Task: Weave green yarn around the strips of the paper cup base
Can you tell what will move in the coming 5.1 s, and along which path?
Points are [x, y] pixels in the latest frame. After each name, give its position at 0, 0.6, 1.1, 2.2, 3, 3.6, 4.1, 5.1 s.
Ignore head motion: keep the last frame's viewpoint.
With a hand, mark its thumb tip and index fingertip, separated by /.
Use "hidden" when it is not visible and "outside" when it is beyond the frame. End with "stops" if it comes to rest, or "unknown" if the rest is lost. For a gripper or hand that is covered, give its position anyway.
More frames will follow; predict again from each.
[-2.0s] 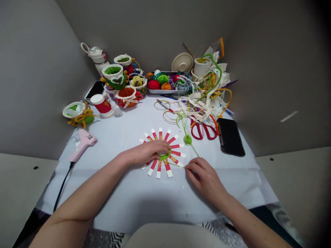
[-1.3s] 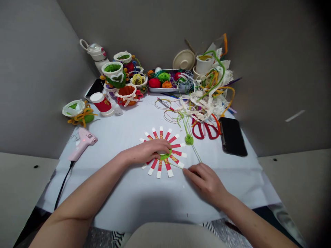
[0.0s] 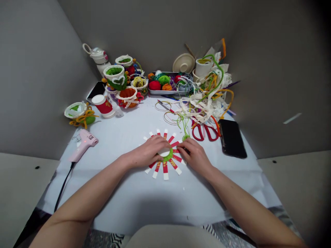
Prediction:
green yarn: [186, 138] [187, 140] [188, 146] [185, 139] [189, 155] [186, 132] [190, 125] [197, 111]
left hand: [163, 157]/[172, 151] [163, 156]/[170, 158] [163, 155]/[168, 159] [160, 154]/[168, 147] [162, 158]/[166, 160] [161, 158]/[170, 160] [163, 158]/[171, 162] [160, 163]/[174, 160]
right hand: [179, 147]/[177, 150] [183, 159]/[179, 160] [185, 177]/[180, 178] [179, 150]/[176, 152] [184, 178]/[178, 178] [181, 145]/[180, 148] [212, 97]/[212, 99] [223, 24]/[218, 30]

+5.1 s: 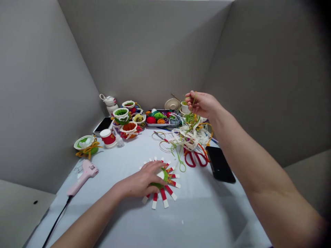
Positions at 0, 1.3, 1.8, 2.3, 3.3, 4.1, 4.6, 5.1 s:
green yarn: [184, 141] [180, 143] [173, 141] [174, 144] [178, 151] [176, 151] stops
left hand: [158, 191]/[170, 187] [141, 139]/[141, 139] [155, 167]/[155, 161] [158, 180]/[160, 170] [156, 178]/[164, 176] [156, 179]/[161, 170] stops
right hand: [190, 92]/[187, 95] [191, 99]/[188, 97] [167, 156]/[158, 159] [174, 164]/[176, 168] [197, 154]/[196, 156] [164, 177]/[165, 184] [185, 167]/[183, 169] [178, 167]/[175, 167]

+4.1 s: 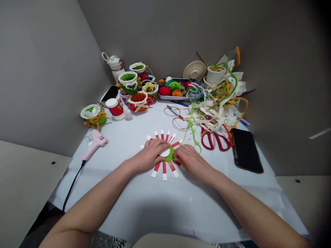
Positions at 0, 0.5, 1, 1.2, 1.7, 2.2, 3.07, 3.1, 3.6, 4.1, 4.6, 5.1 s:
green yarn: [193, 130] [193, 130] [194, 127] [194, 129] [195, 131] [195, 131] [196, 134] [196, 134] [196, 133] [196, 134] [196, 136] [195, 132]
left hand: [166, 157]/[172, 148] [165, 156]/[172, 150] [164, 156]/[172, 150] [164, 157]/[172, 150] [164, 157]/[173, 150] [165, 156]/[174, 154] [164, 158]/[174, 157] [165, 158]/[174, 157] [167, 164]/[175, 153] [165, 159]/[173, 151] [164, 160]/[173, 153] [164, 161]/[174, 154]
right hand: [176, 156]/[176, 163] [202, 149]/[198, 151] [194, 148]/[189, 147] [174, 158]/[175, 159] [177, 157]/[179, 163] [183, 173]/[178, 174] [183, 163]/[185, 168] [183, 161]/[185, 167] [182, 157]/[185, 163] [187, 170]/[182, 170] [189, 179]/[184, 180] [182, 154]/[182, 158]

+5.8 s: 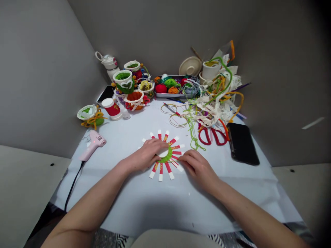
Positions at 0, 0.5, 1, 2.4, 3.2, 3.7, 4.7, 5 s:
left hand: [161, 156]/[171, 148] [161, 156]/[170, 151] [161, 157]/[170, 153] [161, 158]/[169, 154] [168, 163]/[171, 150] [160, 154]/[169, 146] [165, 158]/[172, 150] [165, 158]/[172, 151]
right hand: [183, 160]/[178, 162] [190, 178]/[184, 180] [183, 151]/[182, 155] [193, 175]/[187, 176] [180, 148]/[179, 151] [180, 149]/[178, 150] [186, 177]/[179, 177] [185, 175]/[180, 177]

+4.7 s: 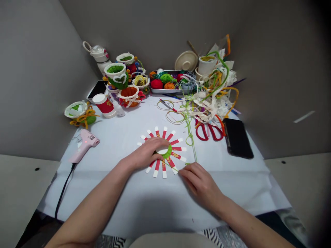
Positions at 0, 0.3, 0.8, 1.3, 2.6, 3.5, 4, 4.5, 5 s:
green yarn: [188, 127] [189, 127] [187, 119] [188, 122] [189, 125] [188, 119] [188, 120] [189, 126] [188, 121]
left hand: [163, 156]/[170, 147] [163, 156]/[171, 148] [165, 157]/[171, 148] [157, 154]/[167, 146] [163, 162]/[169, 150] [166, 164]/[168, 150] [161, 158]/[167, 146] [154, 157]/[167, 150] [154, 158]/[166, 150]
right hand: [185, 174]/[178, 174] [184, 172]/[179, 174] [178, 146]/[178, 150] [177, 154]/[174, 157] [189, 173]/[183, 174] [179, 148]/[178, 152] [180, 151]/[177, 153] [187, 179]/[179, 179] [178, 150]/[179, 155]

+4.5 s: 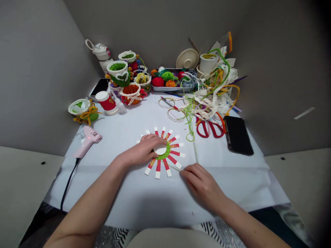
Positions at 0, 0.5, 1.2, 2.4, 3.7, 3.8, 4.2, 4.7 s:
left hand: [155, 153]/[168, 147] [156, 154]/[167, 147] [165, 154]/[168, 140] [161, 154]/[171, 144] [160, 152]/[170, 146] [159, 152]/[170, 146] [160, 152]/[171, 146] [166, 156]/[170, 142]
right hand: [187, 174]/[180, 174] [179, 146]/[180, 151] [179, 146]/[177, 149] [181, 141]/[178, 145] [190, 172]/[182, 172] [190, 171]/[183, 171] [183, 145]/[180, 149] [179, 142]/[176, 145]

